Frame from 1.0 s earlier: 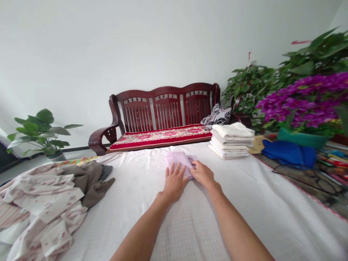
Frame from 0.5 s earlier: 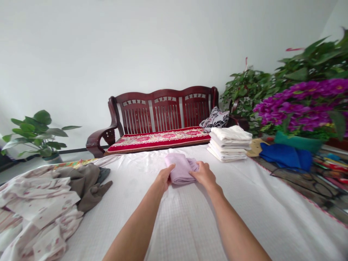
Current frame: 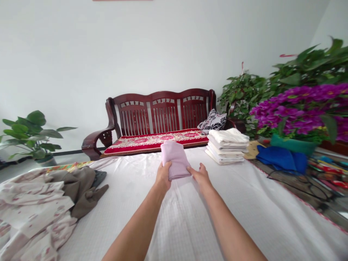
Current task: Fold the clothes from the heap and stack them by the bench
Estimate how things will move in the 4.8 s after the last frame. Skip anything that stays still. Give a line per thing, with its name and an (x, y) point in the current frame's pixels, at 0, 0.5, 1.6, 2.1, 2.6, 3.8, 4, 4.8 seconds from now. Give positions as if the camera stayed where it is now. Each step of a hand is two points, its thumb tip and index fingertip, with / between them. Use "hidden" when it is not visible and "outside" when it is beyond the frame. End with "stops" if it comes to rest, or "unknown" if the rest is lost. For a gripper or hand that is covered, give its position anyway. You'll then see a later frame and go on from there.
folded lilac garment: (175, 159) (163, 155) (185, 151) (192, 147) (192, 152) stops
pale pink printed pants: (35, 214) (35, 214) (35, 214) (35, 214) (35, 214) (35, 214) (35, 214) (30, 219)
left hand: (172, 162)/(171, 159) (158, 158)/(158, 155) (155, 184)/(149, 176) (157, 185)/(152, 177) (157, 185)/(153, 177) (120, 181)/(119, 171) (65, 183)/(54, 175) (88, 177)/(80, 162)
right hand: (187, 166)/(197, 162) (177, 166)/(163, 177) (191, 151)/(192, 148) (197, 149)/(197, 145) (200, 151)/(201, 146) (175, 183)/(173, 177) stops

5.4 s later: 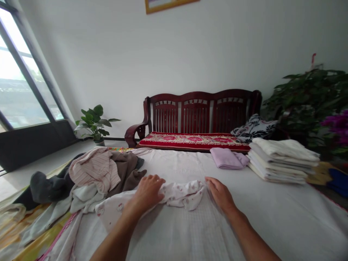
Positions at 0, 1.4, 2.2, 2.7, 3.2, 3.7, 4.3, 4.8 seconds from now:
pale pink printed pants: (163, 194) (160, 198) (186, 201) (185, 201) (192, 199) (197, 204) (193, 200) (193, 202)
left hand: (161, 195)/(167, 184) (191, 205)/(195, 200) (180, 200)/(187, 197) (182, 177)/(180, 163) (184, 161)/(181, 167) (181, 184)/(182, 172) (160, 158)/(163, 154) (158, 170)/(153, 168)
right hand: (209, 181)/(204, 178) (194, 190)/(192, 178) (211, 177)/(213, 178) (218, 192)/(207, 183) (226, 179)/(217, 170) (234, 172)/(227, 163) (244, 173)/(239, 170) (238, 181)/(235, 178)

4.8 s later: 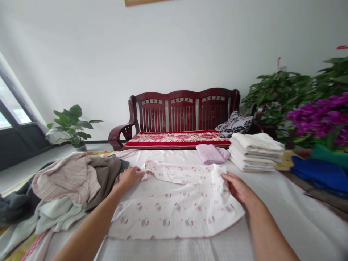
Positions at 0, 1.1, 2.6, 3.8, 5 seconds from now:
pale pink printed pants: (179, 201) (178, 201) (179, 198) (181, 202) (185, 182)
left hand: (144, 172)/(139, 171) (134, 183)/(133, 187) (134, 173)/(137, 172) (107, 189)/(109, 192) (130, 171)/(129, 167)
right hand: (219, 175)/(217, 172) (229, 178)/(230, 173) (234, 173)/(232, 171) (245, 175)/(244, 175) (235, 170)/(237, 167)

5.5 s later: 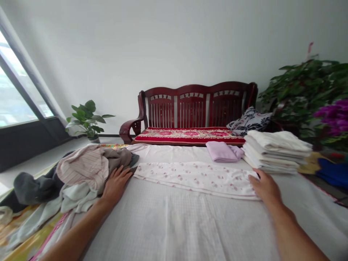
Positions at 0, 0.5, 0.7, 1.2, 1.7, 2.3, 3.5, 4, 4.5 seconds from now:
left hand: (121, 180)/(133, 174) (129, 178)/(134, 173) (138, 172)/(138, 167) (136, 168)/(135, 163) (135, 176)/(138, 171) (135, 175)/(136, 177) (131, 173)/(131, 176) stops
right hand: (250, 174)/(252, 169) (252, 172)/(257, 170) (251, 173)/(259, 176) (248, 170)/(253, 170) (257, 173)/(254, 171) (255, 180)/(259, 184) (264, 178)/(268, 177) unknown

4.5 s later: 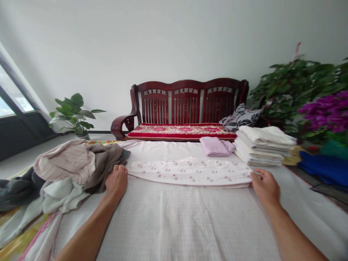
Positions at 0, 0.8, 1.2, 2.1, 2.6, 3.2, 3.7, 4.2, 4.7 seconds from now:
left hand: (127, 169)/(125, 172) (133, 170)/(132, 173) (135, 164)/(136, 163) (144, 168)/(143, 162) (139, 164)/(133, 159) (134, 164)/(130, 160) (172, 173)/(173, 165) (164, 176)/(162, 165) (181, 187)/(186, 174)

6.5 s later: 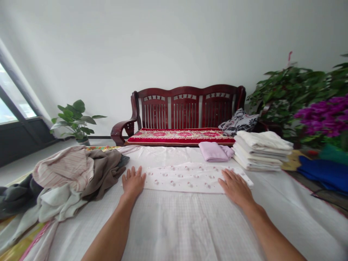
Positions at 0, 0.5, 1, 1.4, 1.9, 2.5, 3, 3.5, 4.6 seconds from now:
pale pink printed pants: (186, 178) (186, 177) (186, 177) (196, 177) (197, 178) (195, 178) (193, 176) (185, 177) (182, 176)
left hand: (143, 173)/(140, 167) (134, 171)/(128, 167) unknown
right hand: (222, 179)/(222, 172) (239, 176)/(240, 169) (240, 176)/(239, 170) (240, 177)/(237, 171) (240, 177)/(238, 171) (239, 175)/(247, 172) (236, 173)/(239, 165) (230, 174)/(227, 167) (223, 176)/(224, 173)

